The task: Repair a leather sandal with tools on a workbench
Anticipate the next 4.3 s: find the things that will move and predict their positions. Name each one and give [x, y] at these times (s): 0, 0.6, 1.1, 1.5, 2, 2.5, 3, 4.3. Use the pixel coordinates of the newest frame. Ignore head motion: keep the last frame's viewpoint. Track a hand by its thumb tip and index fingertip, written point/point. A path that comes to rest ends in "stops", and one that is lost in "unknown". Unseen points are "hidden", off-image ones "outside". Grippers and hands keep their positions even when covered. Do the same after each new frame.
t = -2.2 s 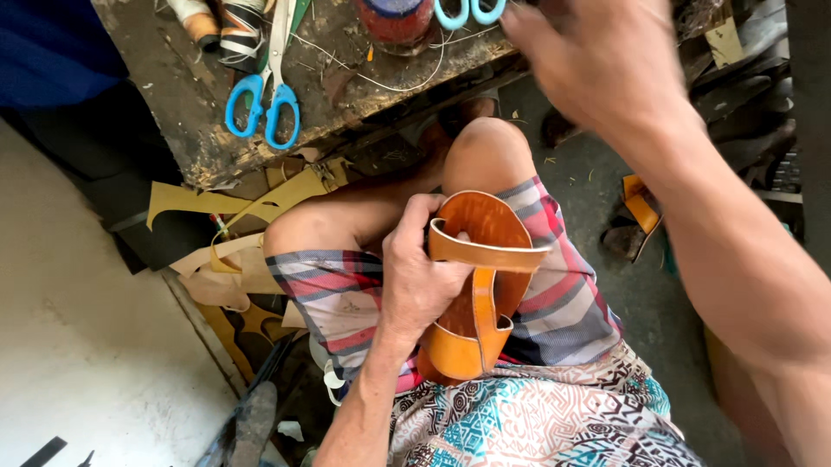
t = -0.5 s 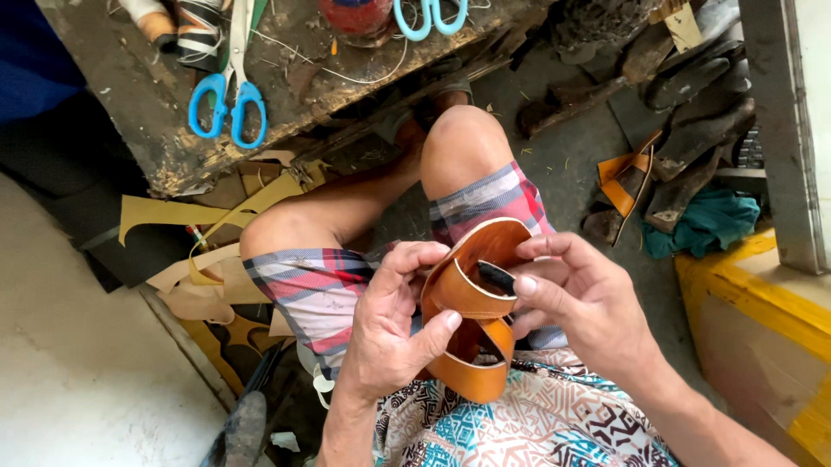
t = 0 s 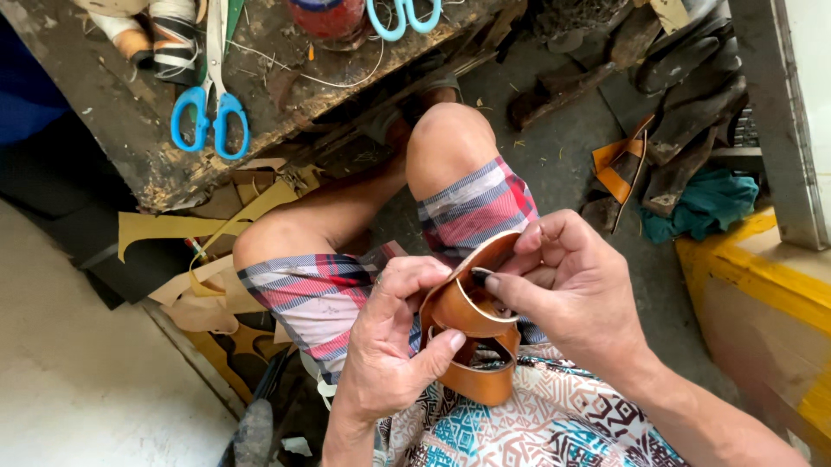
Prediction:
tan leather sandal: [470, 322] [467, 316] [463, 309] [468, 304] [466, 302] [459, 300] [458, 312] [349, 311]
left hand: [456, 332]/[444, 278] [451, 313]/[440, 265] [437, 295]/[431, 255] [445, 292]/[443, 250] [442, 284]/[437, 242] [426, 265]/[433, 231] [434, 247]/[433, 262] [294, 237]/[303, 234]
right hand: [492, 286]/[527, 257] [468, 269]/[506, 244] [461, 270]/[488, 247] [468, 254]/[507, 239] [475, 253]/[502, 231] [464, 245]/[485, 232] [462, 247]/[479, 215] outside

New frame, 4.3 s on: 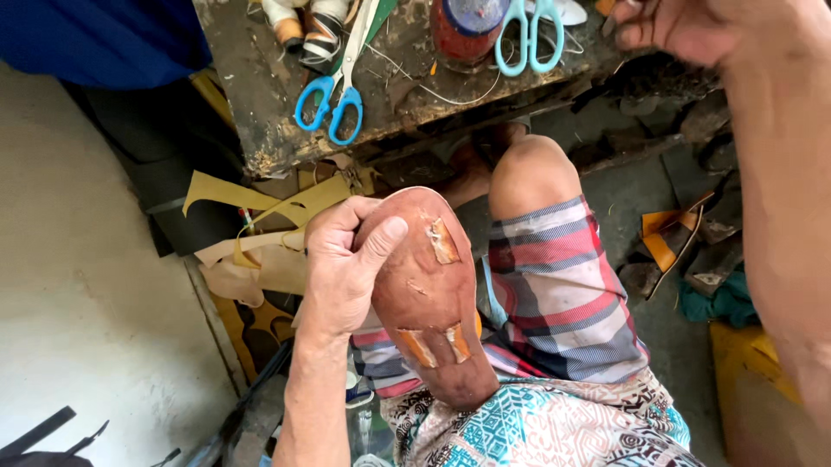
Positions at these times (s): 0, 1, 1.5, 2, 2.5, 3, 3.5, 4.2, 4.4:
tan leather sandal: [431, 298] [500, 299] [504, 291] [507, 302] [506, 302] [518, 309] [513, 313] [529, 302] [529, 301]
yellow-handled pincers: hidden [632, 192] [651, 218] [629, 200] [608, 245] [648, 191] [674, 130] [648, 227] [660, 238]
left hand: [401, 220]/[402, 220] [489, 203]/[489, 208] [493, 194]/[495, 184] [496, 198]/[498, 177] [504, 197]/[506, 178] [522, 199]/[516, 193] [509, 206]/[502, 195] [531, 197]/[524, 190] [534, 195]/[525, 190]
right hand: outside [574, 227]/[564, 196] [706, 183]/[673, 197] [776, 161]/[664, 192] [711, 260]/[647, 264] [771, 103]/[709, 154] [720, 26]/[730, 73] [778, 266]/[656, 253] [788, 283]/[666, 254]

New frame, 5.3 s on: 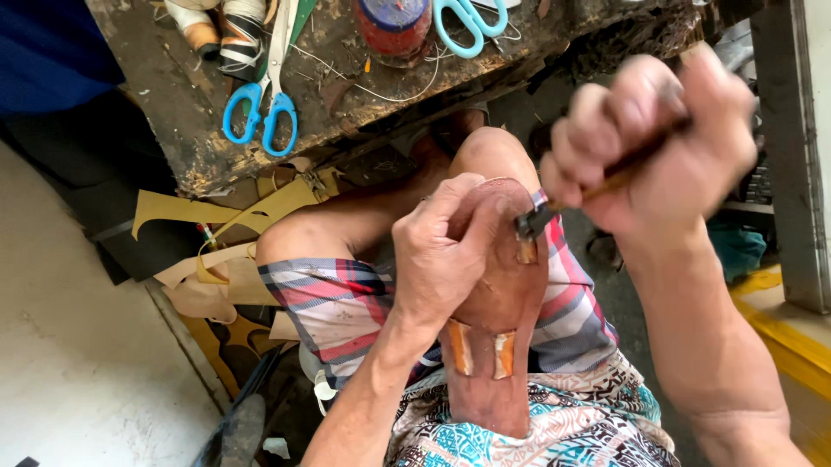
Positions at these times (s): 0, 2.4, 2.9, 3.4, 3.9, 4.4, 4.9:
tan leather sandal: [495, 309] [474, 292] [459, 273] [416, 293] [453, 302] [461, 298] [467, 296]
left hand: [498, 199]/[490, 185] [466, 212]/[435, 164] [493, 278]/[419, 181] [364, 279]/[378, 232] [360, 268]/[403, 223] [390, 241]/[418, 222] [420, 244]/[428, 239]

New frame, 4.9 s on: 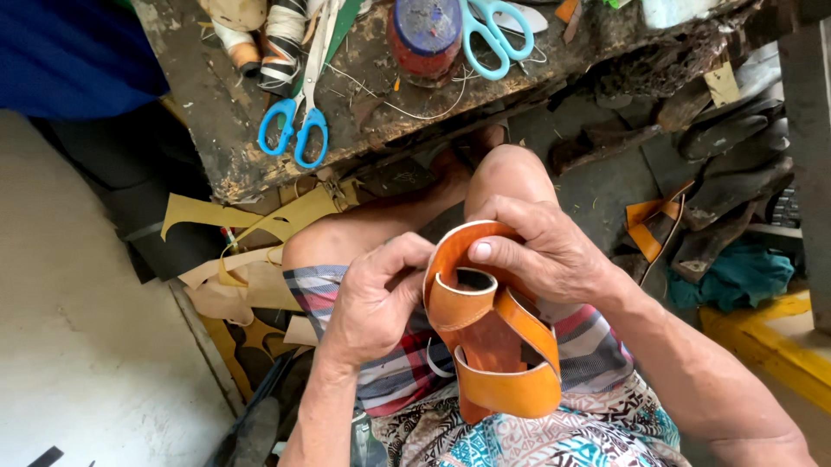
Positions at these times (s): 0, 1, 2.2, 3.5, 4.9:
tan leather sandal: [488, 327] [496, 318] [511, 308] [496, 307] [495, 303]
wooden-handled awl: hidden hidden outside [425, 203] [448, 196]
left hand: [444, 273]/[452, 269] [428, 276]/[430, 264] outside [414, 253]/[381, 223] [463, 212]/[444, 197]
right hand: [471, 247]/[464, 243] [482, 237]/[475, 236] [503, 231]/[495, 170] [492, 216]/[481, 208] [477, 213]/[461, 207]

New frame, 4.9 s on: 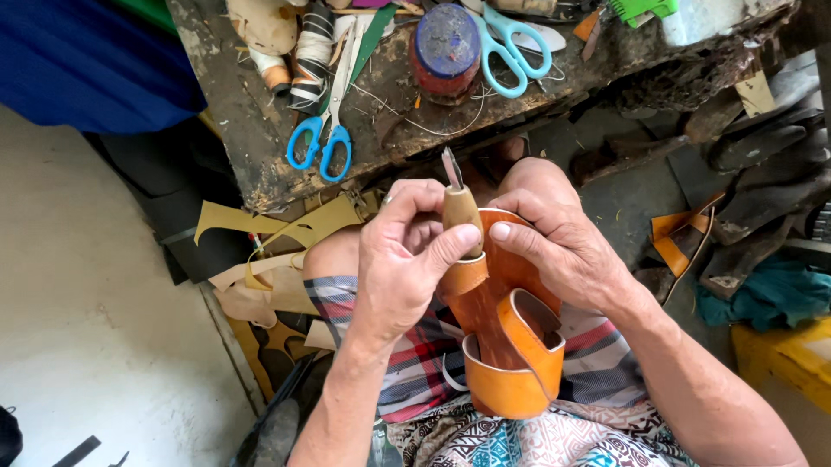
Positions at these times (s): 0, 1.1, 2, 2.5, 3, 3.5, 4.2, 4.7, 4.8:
tan leather sandal: [506, 318] [542, 323] [561, 320] [559, 317] [551, 322] [561, 320] [552, 327] [550, 338] [554, 334]
wooden-handled awl: [461, 214] [470, 229] [501, 244] [501, 242] [493, 243] [503, 225] [487, 246] [467, 271] [466, 272]
left hand: [475, 230]/[457, 214] [491, 242]/[472, 200] [482, 206]/[498, 223] [477, 207]/[491, 214] [454, 237]/[474, 224] [486, 259]/[494, 246] [482, 243]/[486, 243] [478, 253]/[477, 270] [479, 259]/[480, 273]
right hand: [490, 229]/[475, 222] [504, 226]/[482, 212] [528, 220]/[508, 181] [519, 220]/[504, 192] [474, 207]/[476, 192] [479, 181]/[487, 190] [459, 206]/[470, 212] [427, 247]/[452, 235] [423, 255]/[466, 247]

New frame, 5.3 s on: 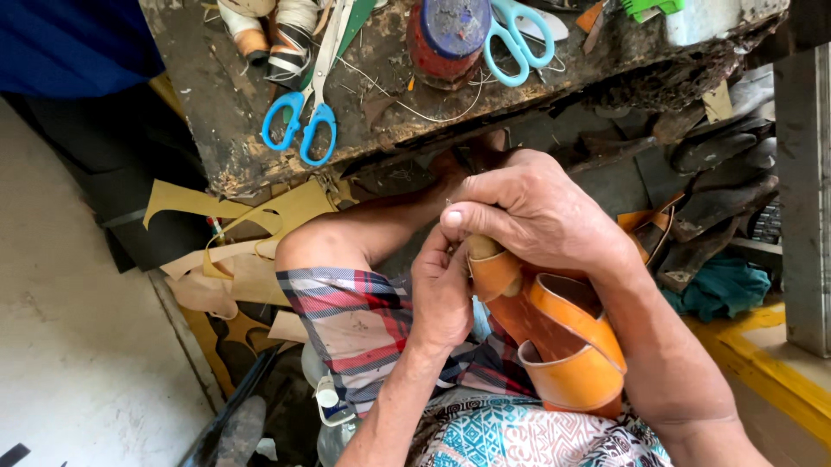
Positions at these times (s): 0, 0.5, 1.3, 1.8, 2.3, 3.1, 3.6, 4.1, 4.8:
tan leather sandal: [551, 324] [550, 320] [560, 321] [582, 340] [541, 319] [523, 306] [514, 309] [505, 311] [540, 323]
wooden-handled awl: [482, 245] [481, 236] [498, 233] [534, 236] [601, 63] [548, 155] [451, 102] [366, 55] [366, 55]
left hand: [475, 236]/[477, 235] [474, 225]/[475, 232] [474, 239]/[477, 230] [522, 323]/[534, 289] [498, 289]/[499, 267] [474, 281]/[474, 258] [461, 280]/[451, 263] [450, 285]/[441, 268] [490, 290]/[481, 270]
right hand: [444, 218]/[474, 229] [446, 200]/[476, 220] [470, 196]/[488, 216] [515, 192]/[505, 221] outside/[606, 16] [499, 104]/[520, 141] [296, 120]/[334, 95] unknown

